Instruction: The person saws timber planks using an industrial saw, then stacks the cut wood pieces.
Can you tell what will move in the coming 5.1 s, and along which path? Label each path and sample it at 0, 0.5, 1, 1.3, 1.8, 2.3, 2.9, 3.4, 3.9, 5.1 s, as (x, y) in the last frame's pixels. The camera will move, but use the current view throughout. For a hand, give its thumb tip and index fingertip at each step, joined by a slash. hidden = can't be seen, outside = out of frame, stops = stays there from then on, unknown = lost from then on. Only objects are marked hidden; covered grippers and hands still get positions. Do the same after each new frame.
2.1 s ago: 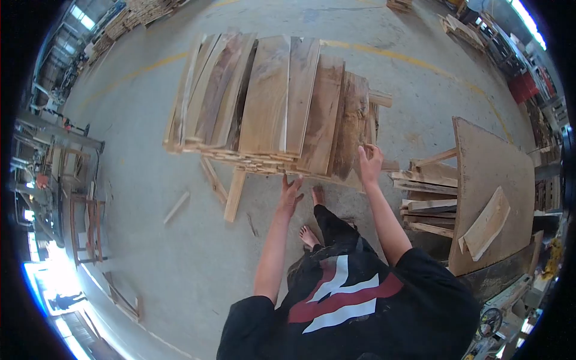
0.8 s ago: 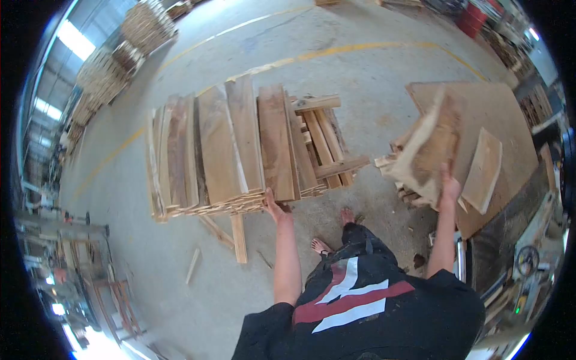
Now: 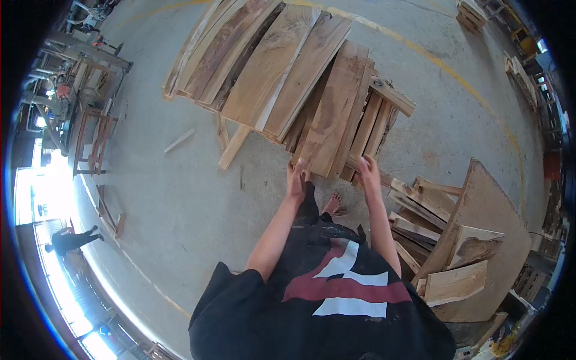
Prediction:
bunch of reddish-brown planks: (337, 108) (344, 116) (338, 113) (339, 127) (336, 131) (343, 143) (359, 173) (401, 181) (460, 262) (467, 270)
wide light-brown plank: (265, 65) (265, 65) (265, 65) (265, 65) (265, 65) (265, 65) (265, 65) (265, 65) (265, 65) (275, 79)
left hand: (301, 160)/(295, 155) (296, 145)/(298, 147) (284, 147)/(295, 148) (285, 164)/(297, 163) (295, 143)/(294, 143) (309, 163)/(300, 169) (321, 200)/(309, 195) (371, 204)/(366, 194) (478, 263)/(461, 253) (235, 123)/(237, 123)
right hand: (360, 157)/(364, 155) (346, 150)/(338, 153) (345, 153)/(338, 161) (342, 168)/(338, 169) (350, 146)/(342, 148) (353, 169)/(347, 178) (362, 210)/(355, 210) (402, 234)/(392, 235) (467, 306)/(464, 299) (291, 123)/(293, 124)

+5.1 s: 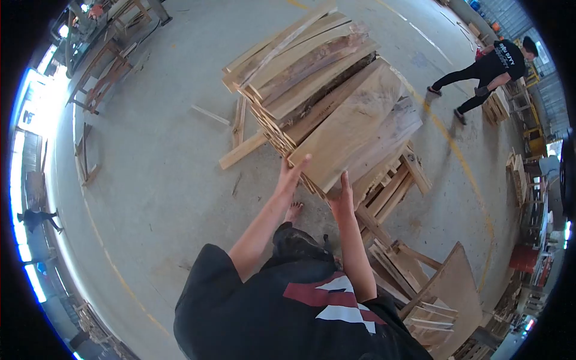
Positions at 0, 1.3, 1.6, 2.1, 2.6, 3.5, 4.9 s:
wide light-brown plank: (347, 126) (369, 191) (370, 201) (373, 214) (401, 250) outside outside
bundle of long mixed planks: hidden (349, 147) (349, 147) (349, 147) (349, 147) (357, 163) (349, 192)
left hand: (305, 156)/(293, 150) (354, 201)/(358, 160) (360, 193)/(358, 158) (356, 187)/(349, 153) (352, 199)/(350, 163) (374, 213)/(361, 184) (336, 200)/(329, 194)
right hand: (347, 174)/(340, 171) (377, 199)/(379, 204) (373, 207)/(380, 217) (375, 222)/(367, 219) (406, 270)/(403, 265) (443, 325)/(446, 323) (364, 224)/(354, 228)

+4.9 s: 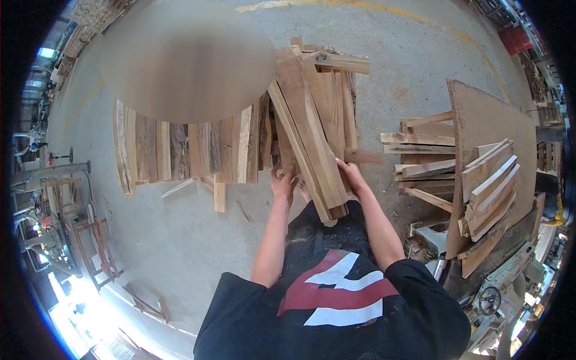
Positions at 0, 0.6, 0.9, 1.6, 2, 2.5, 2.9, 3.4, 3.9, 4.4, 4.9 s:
bundle of long mixed planks: (311, 135) (314, 145) (332, 140) (406, 143) (465, 208) (475, 194) stops
tan plank with wavy edge: hidden hidden hidden hidden hidden (499, 233) (493, 238) (495, 257) (465, 294) (447, 308) (465, 298)
left hand: (291, 166)/(284, 165) (289, 168)/(293, 168) (309, 177)/(304, 164) (406, 198)/(402, 169) (474, 254)/(472, 232) (487, 243)/(500, 233) (483, 252)/(492, 241) (494, 262)/(493, 249) (451, 306)/(457, 288) (437, 312)/(444, 302) (463, 299)/(468, 290)
right hand: (335, 160)/(335, 168) (347, 146)/(336, 153) (299, 127)/(289, 137) (454, 213)/(434, 197) (483, 276)/(472, 260) (491, 240)/(486, 243) (473, 257)/(474, 258) (476, 273)/(475, 270) (429, 313)/(426, 306) (416, 318)/(415, 311) (444, 305)/(442, 301)

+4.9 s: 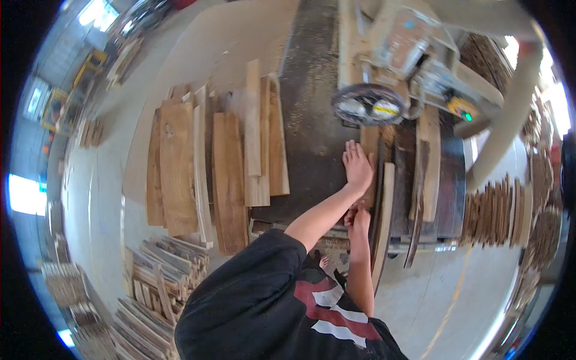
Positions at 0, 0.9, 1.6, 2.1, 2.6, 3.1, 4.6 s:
long narrow wood strip: (254, 117) (274, 190) (322, 242) (303, 249) (190, 182) stops
pale narrow wood strip: (384, 216) (384, 216) (343, 211) (311, 197) (289, 151) outside hidden
short pale plank: (260, 162) (260, 162) (260, 162) (260, 162) (258, 129) (262, 137) (362, 159)
left hand: (370, 154)/(356, 143) (279, 213)/(271, 197) (314, 251)/(310, 236) (315, 233)/(309, 214) (261, 179)/(259, 172) (267, 181)/(247, 159) (368, 182)/(352, 170)
right hand: (363, 200)/(350, 209) (369, 224)/(376, 222) (343, 254)/(352, 250) (326, 235)/(332, 226) (293, 203)/(299, 202) (264, 121)/(261, 125) (362, 214)/(347, 218)

